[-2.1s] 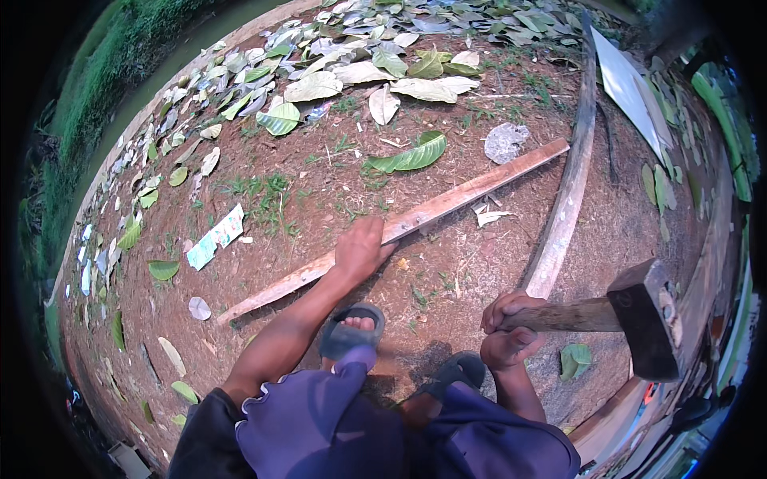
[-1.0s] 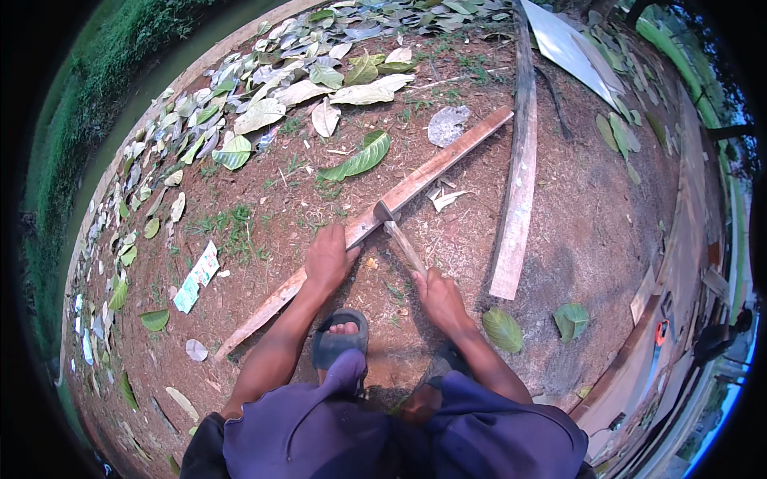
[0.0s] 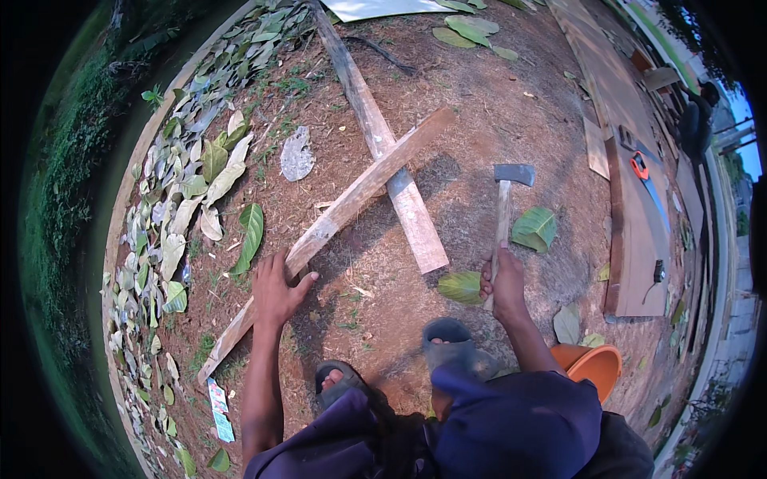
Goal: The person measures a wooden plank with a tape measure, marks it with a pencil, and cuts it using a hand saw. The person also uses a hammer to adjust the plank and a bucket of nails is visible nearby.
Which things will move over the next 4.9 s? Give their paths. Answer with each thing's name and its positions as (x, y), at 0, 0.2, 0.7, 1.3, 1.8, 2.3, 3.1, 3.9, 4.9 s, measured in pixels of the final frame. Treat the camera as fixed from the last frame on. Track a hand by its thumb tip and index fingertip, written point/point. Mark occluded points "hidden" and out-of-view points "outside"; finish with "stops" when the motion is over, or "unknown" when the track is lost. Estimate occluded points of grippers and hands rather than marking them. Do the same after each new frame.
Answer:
short wooden plank: (321, 232) (319, 228) (322, 230) (326, 246) (338, 247) (322, 274) (343, 248) (284, 338) (284, 324)
hatchet with wooden handle: (503, 222) (491, 223) (474, 229) (469, 181) (441, 230) (475, 200) (443, 208) (356, 238) (320, 279)
left hand: (314, 278)/(284, 251) (314, 268)/(282, 263) (307, 272)/(286, 255) (318, 284)/(291, 270) (313, 298)/(293, 280) (309, 319)/(277, 300) (341, 281)/(311, 262) (305, 338)/(267, 326) (295, 336)/(268, 315)
right hand: (505, 242)/(486, 259) (495, 245)/(478, 263) (478, 255)/(465, 273) (480, 212)/(490, 221) (472, 260)/(484, 247) (487, 231)/(492, 240) (458, 235)/(470, 245) (385, 267)/(399, 270) (347, 309)/(364, 304)

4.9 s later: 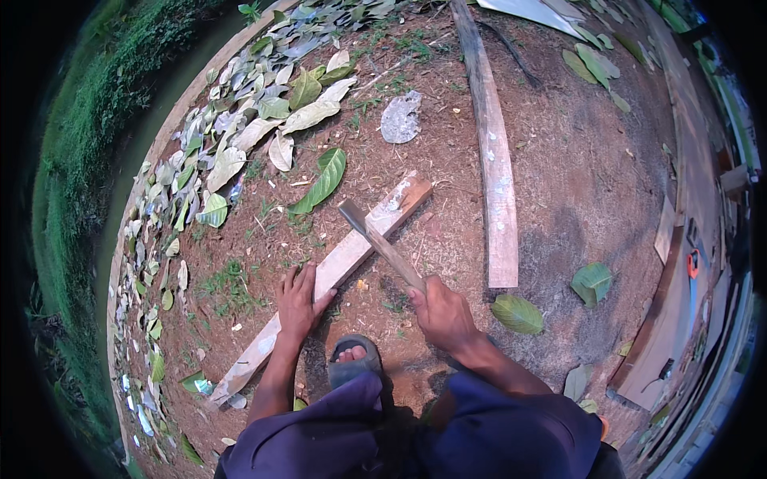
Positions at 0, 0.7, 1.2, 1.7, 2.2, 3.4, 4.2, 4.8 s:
short wooden plank: (324, 279) (329, 279) (323, 280) (317, 287) (316, 289) (294, 261) (325, 228) (513, 156)
hatchet with wooden handle: (389, 253) (429, 229) (443, 215) (438, 207) (446, 209) (456, 225) (584, 252) (612, 221)
orange bucket of nails: (598, 438) (598, 438) (598, 438) (598, 438) (598, 438) (598, 438) (598, 438) (559, 433)
left hand: (330, 294)/(310, 264) (341, 292)/(318, 263) (344, 289)/(321, 260) (344, 297)/(320, 268) (339, 293)/(314, 263) (302, 263)/(284, 244) (289, 291)/(275, 267) (490, 172)/(493, 147)
right hand: (407, 294)/(422, 294) (441, 262)/(454, 265) (447, 251)/(455, 263) (447, 261)/(456, 269) (432, 265)/(438, 266) (463, 269)/(460, 287) (567, 272)/(561, 272) (540, 458)/(536, 456)

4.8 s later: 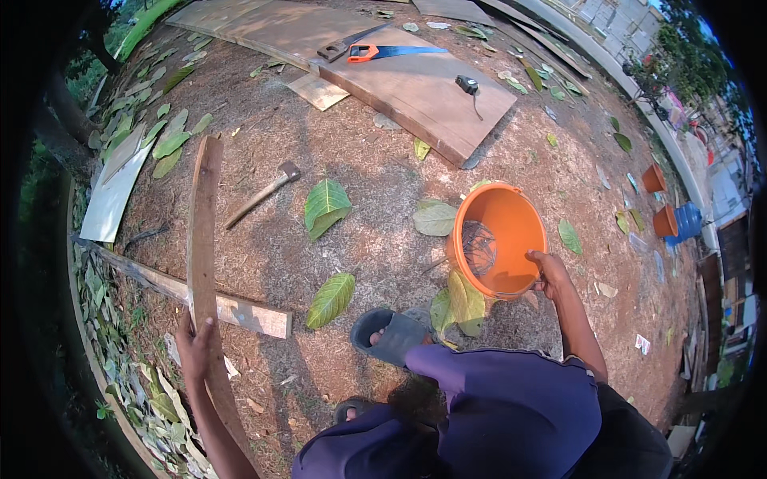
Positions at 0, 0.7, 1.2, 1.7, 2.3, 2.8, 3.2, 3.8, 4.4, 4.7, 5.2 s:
short wooden plank: (201, 293) (263, 289) (280, 284) (288, 267) stops
orange bucket of nails: (496, 241) (374, 98) (326, 135) stops
yellow and black tape measure: (467, 84) (467, 84) (467, 84) (470, 94) (570, 133) (532, 109) (548, 104) (544, 81) (528, 82) stops
left hand: (207, 321)/(196, 307) (266, 326)/(246, 301) (293, 331)/(261, 302) (448, 164)/(428, 160) (559, 131)/(560, 139) (521, 113)/(524, 122) (501, 146)/(502, 151) (477, 166)/(472, 170) (463, 175)/(454, 177) (462, 176)/(453, 178) (456, 178)/(453, 179)
right hand: (530, 255)/(533, 252) (423, 98)/(424, 105) (442, 106)/(447, 97) (466, 106)/(469, 92) (566, 138)/(560, 123) (535, 114)/(528, 110) (552, 116)/(549, 117) (540, 96)/(538, 93) (520, 95)/(518, 92) stops

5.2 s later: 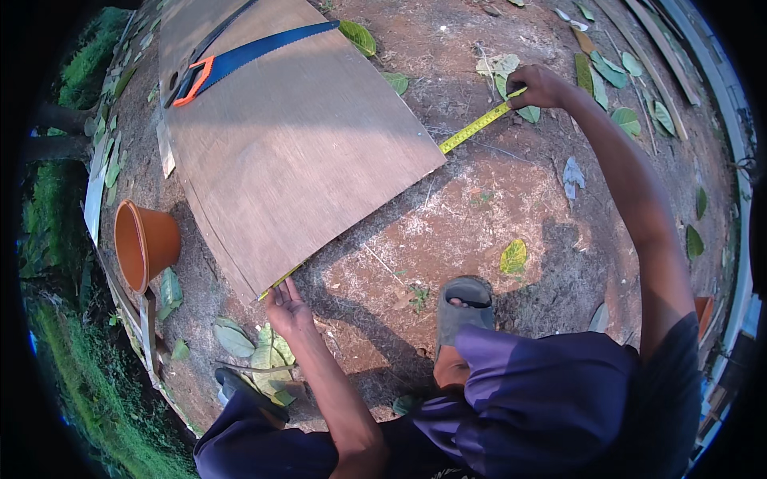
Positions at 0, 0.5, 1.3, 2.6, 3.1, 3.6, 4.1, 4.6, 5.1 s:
yellow and black tape measure: (516, 93) (522, 100) (529, 107) (529, 109) (523, 103) (512, 107) (508, 103) (507, 103) (512, 107)
left hand: (267, 289)/(272, 284) (267, 290)/(271, 284) (261, 292)/(268, 284) (260, 294)/(264, 287) (250, 297)/(253, 290) (241, 301)/(244, 291) stops
right hand: (513, 107)/(514, 93) (517, 111)/(519, 97) (523, 118)/(527, 105) (521, 118)/(524, 106) (515, 115)/(520, 103) (512, 117)/(513, 106) (511, 114)/(513, 105) (509, 113)/(509, 102) (512, 117)/(518, 108)

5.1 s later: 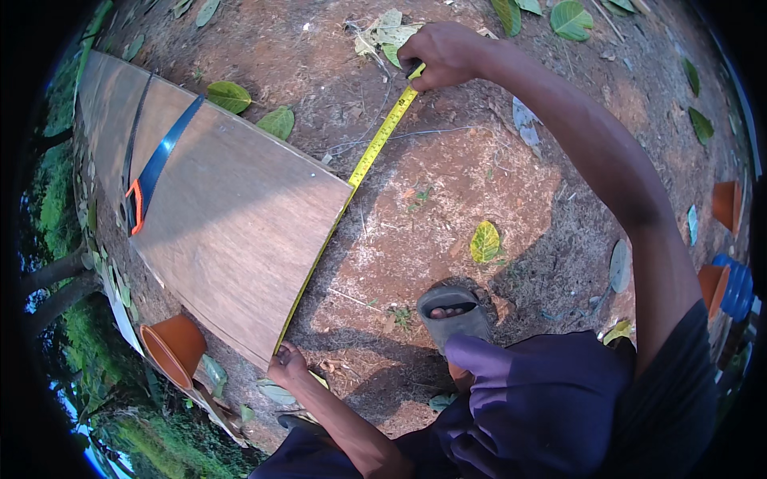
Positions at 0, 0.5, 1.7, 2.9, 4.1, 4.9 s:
short wooden plank: (218, 410) (218, 410) (218, 410) (221, 422) (219, 384) (267, 391)
yellow and black tape measure: (413, 69) (434, 143) (286, 387) (249, 446) (253, 425) (265, 433)
left hand: (268, 358)/(267, 348) (299, 364)/(298, 358) (280, 421)/(284, 411) (225, 422)/(214, 407) (216, 391)/(195, 382) (266, 408)/(249, 396)
right hand: (418, 82)/(421, 66) (447, 161)/(443, 149) (289, 399)/(289, 380) (250, 448)/(247, 441) (243, 412)/(245, 411) (258, 423)/(258, 418)

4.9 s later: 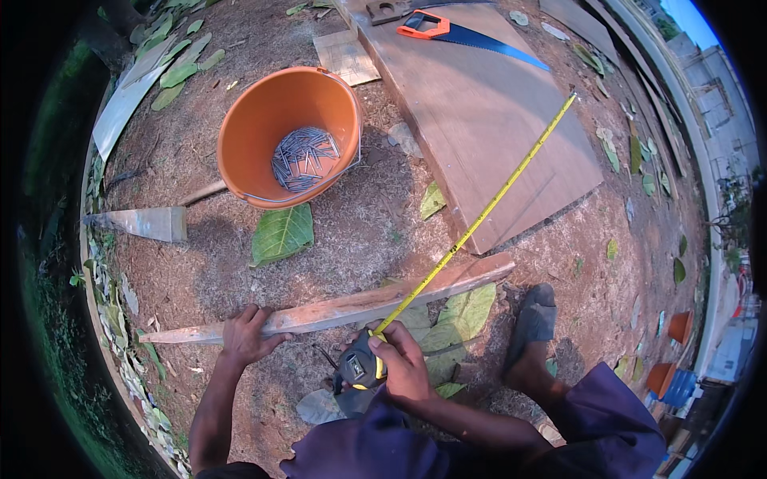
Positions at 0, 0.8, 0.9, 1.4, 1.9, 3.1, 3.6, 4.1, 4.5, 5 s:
short wooden plank: (330, 314) (327, 263) (318, 259) (309, 246) (320, 247) (307, 255) (308, 257) (299, 263) (301, 278) (308, 286)
yellow and black tape measure: (362, 364) (341, 354) (343, 354) (325, 358) (291, 357) (268, 307) (274, 315) (280, 327) (288, 346) (298, 354)
left hand: (288, 342)/(269, 312) (300, 306)/(296, 275) (294, 293)/(290, 265) (286, 265)/(278, 244) (288, 270)/(281, 250) (302, 279)/(293, 245) (293, 268)/(291, 244) (256, 284)/(248, 264) (264, 314)/(251, 300) (275, 327)/(261, 314)
right hand: (369, 339)/(365, 332) (355, 325)/(350, 327) (355, 325)/(350, 327) (330, 331)/(329, 336) (299, 323)/(301, 331) (273, 279)/(281, 277) (278, 295)/(285, 286) (279, 326)/(290, 308) (291, 342)/(295, 330) (300, 352)/(306, 340)

